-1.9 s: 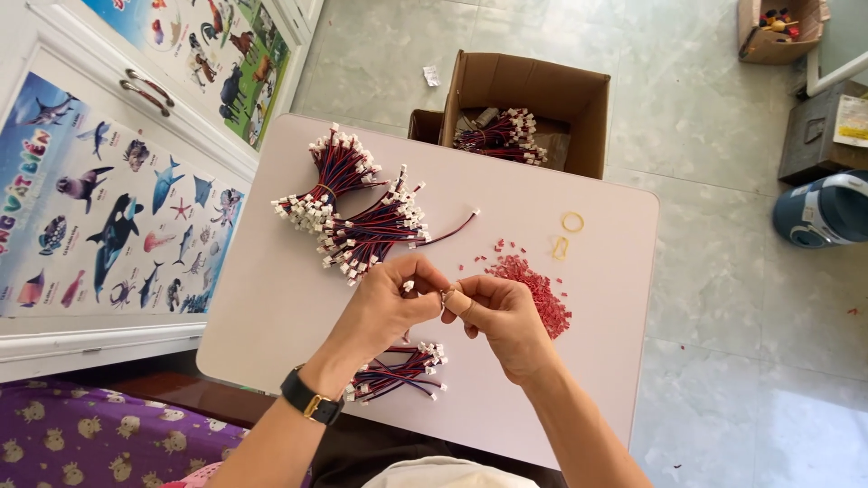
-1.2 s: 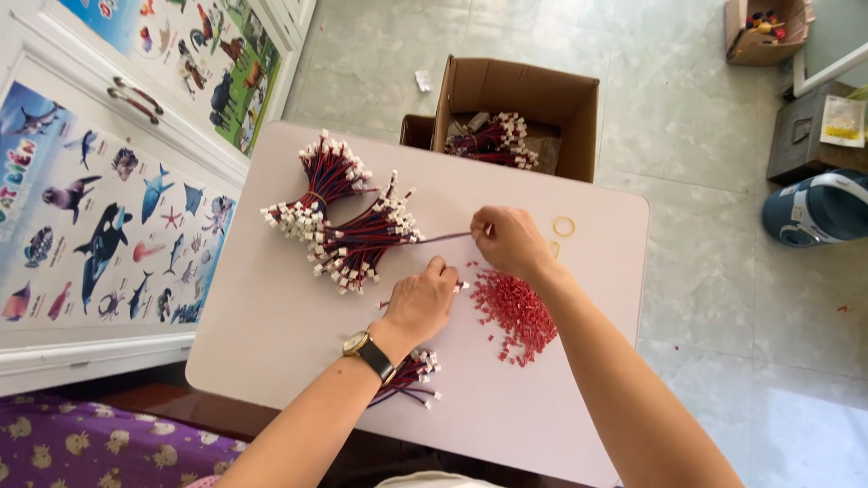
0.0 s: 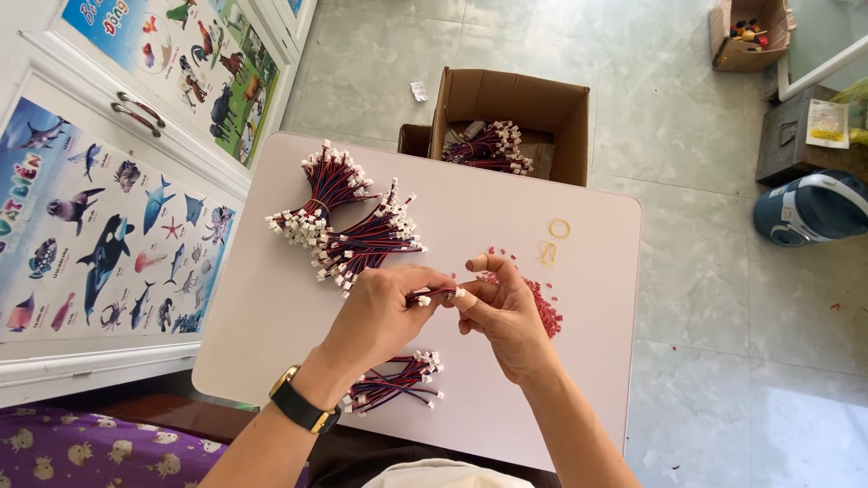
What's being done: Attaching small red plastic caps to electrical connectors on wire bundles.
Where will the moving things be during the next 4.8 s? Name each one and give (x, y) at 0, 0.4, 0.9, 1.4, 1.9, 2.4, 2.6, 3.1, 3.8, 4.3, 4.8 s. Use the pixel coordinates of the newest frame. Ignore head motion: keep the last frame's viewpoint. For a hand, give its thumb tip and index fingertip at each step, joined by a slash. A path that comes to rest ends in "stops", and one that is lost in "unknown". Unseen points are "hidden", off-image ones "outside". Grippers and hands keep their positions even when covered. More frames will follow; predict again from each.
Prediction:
small bunch of red-blue wires with white connectors: (418, 297) (408, 284) (405, 311) (400, 319) (402, 322) (388, 312) (369, 301) (458, 270) (430, 279) (419, 288) (419, 305)
single red-blue wire with white connectors: (442, 291) (426, 287) (424, 308) (422, 317) (423, 320) hidden hidden hidden hidden hidden hidden
single red-blue wire with white connectors: hidden hidden hidden hidden hidden hidden (398, 252) (442, 219) (447, 302) (448, 292) (440, 302)
left hand: (441, 300)/(455, 294) (435, 302)/(439, 293) (433, 315)/(444, 307) (421, 329)/(433, 317) (421, 319)/(434, 317) (400, 322)/(404, 333) (377, 307)/(390, 326) (458, 281)/(456, 273) (459, 273)/(459, 283) (450, 293)/(449, 289) (439, 313)/(445, 309)
right hand: (454, 293)/(471, 265) (442, 296)/(457, 271) (449, 309)/(442, 311) (446, 319)/(454, 288) (436, 311)/(429, 312) (420, 303)/(417, 307) (411, 260)/(407, 241) (472, 225)/(479, 215) (459, 286)/(455, 289) (459, 296)/(450, 289) (452, 301)/(447, 305)

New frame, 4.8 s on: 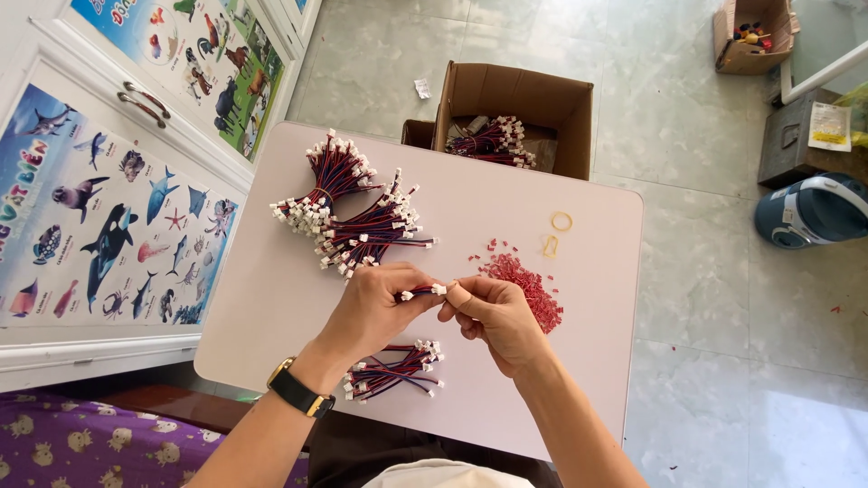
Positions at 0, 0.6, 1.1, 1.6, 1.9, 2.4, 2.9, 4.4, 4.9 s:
small bunch of red-blue wires with white connectors: (418, 291) (400, 291) (458, 276) (440, 249) (422, 255) (412, 265) (397, 262) (451, 280) (425, 291)
single red-blue wire with white connectors: (410, 243) (410, 243) (433, 230) (462, 266) (462, 250) (437, 268) (426, 274) hidden hidden
left hand: (437, 299)/(443, 295) (405, 303)/(409, 318) (458, 285)/(457, 277) (460, 255)/(459, 246) (461, 264)/(461, 252) (428, 274)/(431, 266) (425, 279)/(423, 284) (465, 284)/(466, 275) (454, 291)/(458, 285)
right hand: (450, 289)/(445, 294) (439, 276)/(436, 279) (455, 239)/(461, 240) (477, 250)/(468, 254) (465, 255)/(459, 252) (443, 267)/(441, 270) (430, 277)/(425, 283) (477, 273)/(468, 278) (463, 283)/(456, 281)

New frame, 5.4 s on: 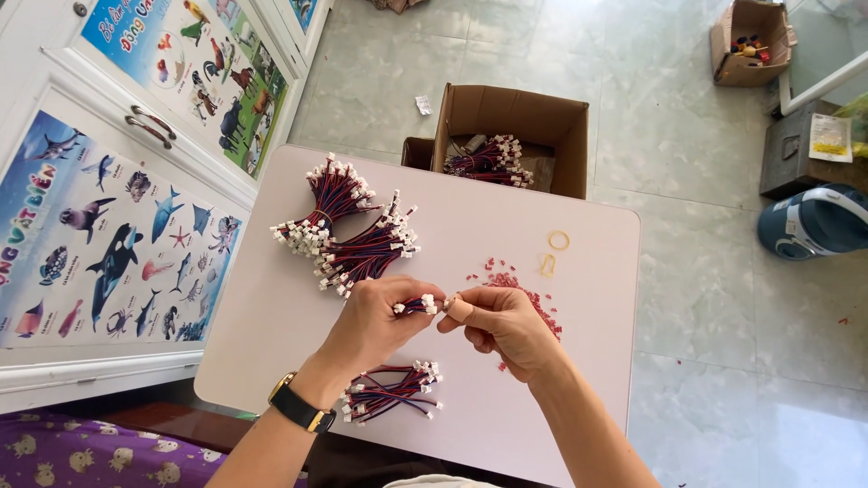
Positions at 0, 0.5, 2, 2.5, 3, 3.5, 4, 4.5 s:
small bunch of red-blue wires with white connectors: (414, 306) (404, 313) (402, 298) (403, 284) (390, 295) (397, 290) (474, 263) (458, 258)
large loose pile of red-blue wires: (366, 249) (366, 249) (385, 256) (396, 253) (403, 244) stops
single red-blue wire with white connectors: hidden hidden hidden hidden (430, 291) (437, 293) (450, 307) (456, 288)
left hand: (431, 312)/(445, 300) (429, 309)/(440, 300) (385, 298)/(386, 260) (393, 281)/(400, 277) (375, 296)/(387, 284) (382, 289)/(386, 292) (469, 271)/(464, 263) (478, 268)/(466, 268)
right hand: (452, 307)/(448, 305) (441, 302)/(436, 304) (446, 315)/(451, 300) (444, 301)/(452, 297) (455, 301)/(455, 289) (458, 312)/(455, 293) (468, 301)/(464, 306) (475, 272)/(468, 273)

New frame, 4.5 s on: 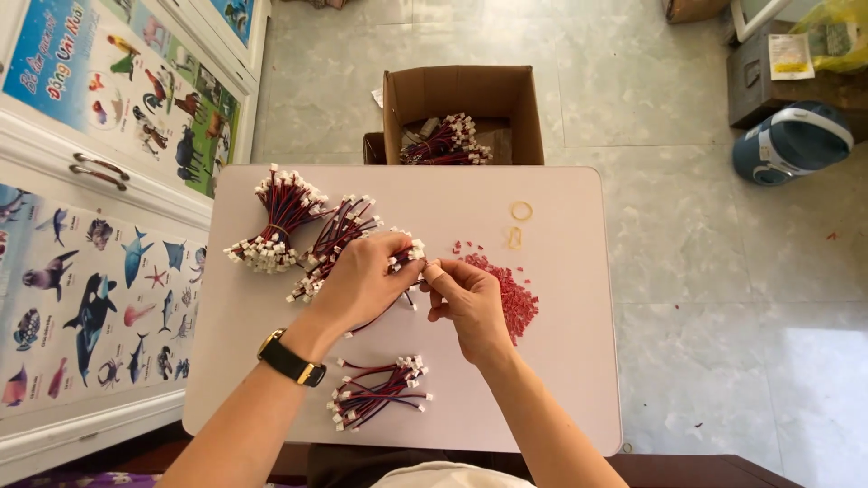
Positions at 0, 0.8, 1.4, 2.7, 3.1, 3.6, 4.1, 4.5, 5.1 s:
small bunch of red-blue wires with white connectors: (404, 256) (379, 301) (380, 286) (401, 247) (390, 297) (388, 301) (373, 283) (338, 275) (439, 256)
single red-blue wire with white connectors: hidden hidden hidden hidden hidden hidden hidden (377, 310) (428, 300)
left hand: (425, 264)/(416, 265) (399, 306)/(405, 299) (409, 306)/(406, 298) (429, 277)/(428, 273) (418, 308)/(407, 304) (415, 306)/(411, 308) (408, 308)/(404, 303) (347, 280)/(350, 291) (440, 267)/(434, 264)
right hand: (427, 267)/(423, 269) (422, 295)/(419, 301) (414, 295)/(412, 303) (443, 295)/(440, 289) (430, 303)/(442, 285) (421, 298)/(420, 302) (404, 300)/(405, 300) (403, 301)/(403, 299) (450, 293)/(446, 288)

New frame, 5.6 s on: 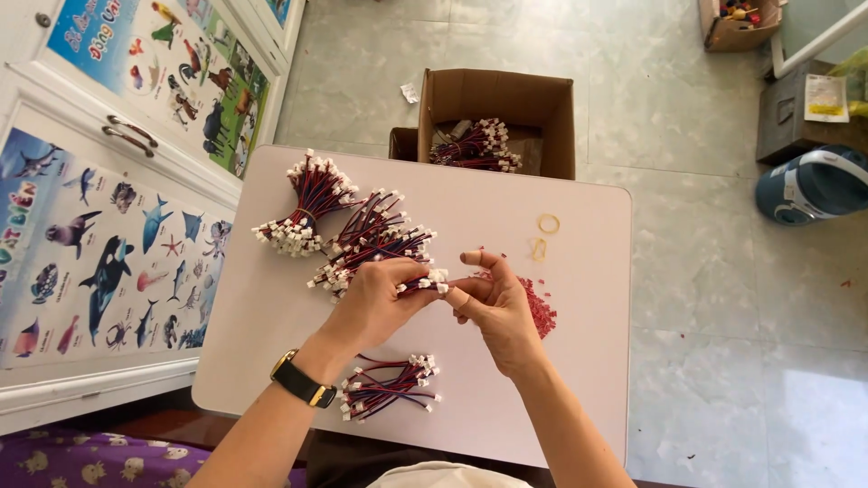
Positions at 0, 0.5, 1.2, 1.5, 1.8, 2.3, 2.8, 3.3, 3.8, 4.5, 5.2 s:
small bunch of red-blue wires with white connectors: (422, 283) (405, 298) (404, 283) (369, 268) (504, 241) (482, 226) (425, 297) (408, 310) (405, 301) (347, 270) (483, 244)
single red-blue wire with white connectors: (442, 289) (439, 303) (425, 300) (381, 317) hidden hidden hidden hidden hidden hidden hidden
single red-blue wire with white connectors: hidden hidden hidden (412, 281) (429, 281) (459, 282) (447, 302) (432, 306) (431, 298) (375, 330) hidden
single red-blue wire with white connectors: hidden hidden hidden hidden hidden hidden hidden hidden hidden (406, 287) (449, 291)
left hand: (440, 294)/(438, 285) (435, 307)/(432, 310) (426, 297)/(421, 308) (384, 279)/(393, 295) (493, 249)/(494, 246) (488, 247)/(494, 233) (436, 309)/(446, 300) (433, 312)/(438, 307) (439, 305)/(430, 313) (367, 271)/(368, 292) (471, 252)/(472, 247)
right hand: (447, 290)/(465, 259) (444, 302)/(435, 308) (425, 300)/(424, 300) (434, 271)/(434, 265) (445, 307)/(446, 297) (488, 302)/(478, 290) (453, 298)/(467, 272) (446, 295)/(436, 305) (444, 291)/(436, 301) (436, 305)/(434, 295) (453, 306)/(452, 297)

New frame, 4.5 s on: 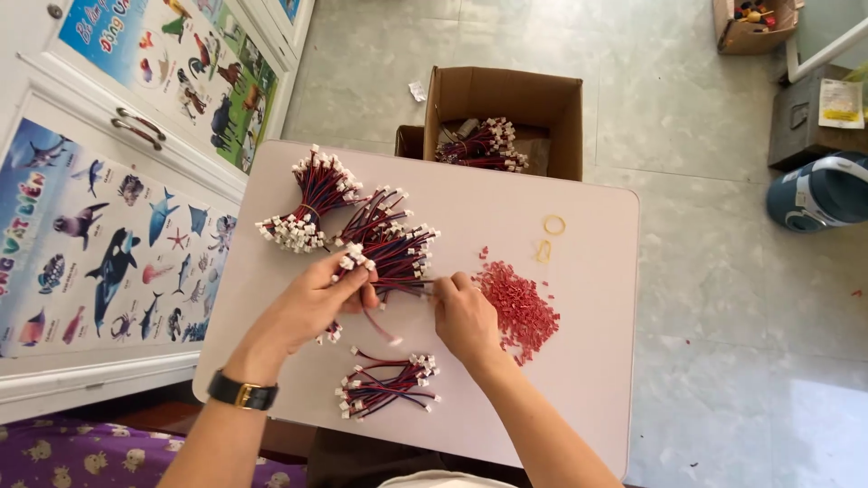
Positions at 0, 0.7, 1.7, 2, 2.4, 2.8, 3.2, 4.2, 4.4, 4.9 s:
small bunch of red-blue wires with white connectors: (351, 263) (488, 241) (411, 277) (415, 286) (410, 280) (391, 263) (485, 233) (489, 240) (487, 236) (433, 282)
single red-blue wire with white connectors: (410, 282) (452, 287) (442, 292) (438, 291) (443, 291) hidden hidden hidden hidden hidden
single red-blue wire with white connectors: hidden hidden hidden hidden hidden (411, 295) (432, 303) (455, 290) (453, 285) (459, 291)
left hand: (370, 265)/(372, 285) (475, 249)/(477, 244) (436, 294)/(435, 293) (430, 297)/(426, 293) (433, 299)/(427, 307) (399, 273)/(403, 284) (479, 245)/(475, 239) (476, 252)/(475, 243) (483, 257)/(473, 250) (449, 297)/(442, 299)
right hand: (438, 301)/(437, 291) (456, 302)/(455, 293) (454, 292)/(455, 276) (450, 290)/(445, 297) (449, 288)/(443, 291) (425, 302)/(427, 297) (440, 314)/(441, 311) (470, 296)/(468, 291) (478, 283)/(473, 282) (460, 290)/(454, 289)

